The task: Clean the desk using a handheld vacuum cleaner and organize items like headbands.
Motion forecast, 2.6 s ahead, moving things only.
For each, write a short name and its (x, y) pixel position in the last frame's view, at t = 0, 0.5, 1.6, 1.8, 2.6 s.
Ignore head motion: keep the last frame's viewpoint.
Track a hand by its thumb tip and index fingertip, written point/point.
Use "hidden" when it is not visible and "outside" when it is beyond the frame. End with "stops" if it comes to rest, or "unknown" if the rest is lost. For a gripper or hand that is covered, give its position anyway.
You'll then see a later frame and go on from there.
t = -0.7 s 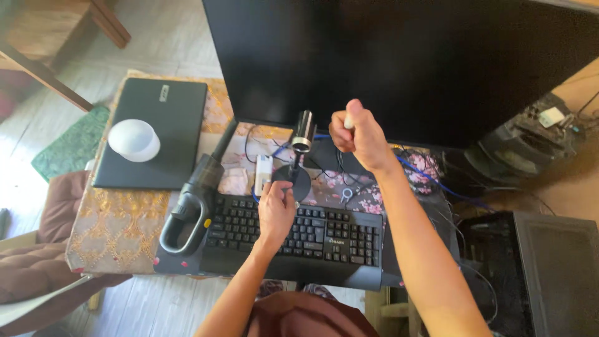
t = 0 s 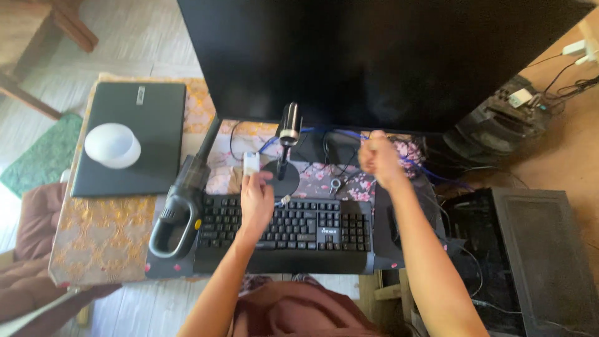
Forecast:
small white tube-like item: (302, 125) (291, 129) (352, 150) (328, 159) (216, 204)
left hand: (266, 186)/(267, 177) (277, 171)/(268, 173) (252, 205)/(249, 197) (251, 205)/(251, 198) (208, 205)/(213, 198)
right hand: (372, 139)/(378, 156) (284, 111)/(300, 140) (354, 137)/(354, 162) (334, 158)/(330, 178) (220, 208)/(217, 201)

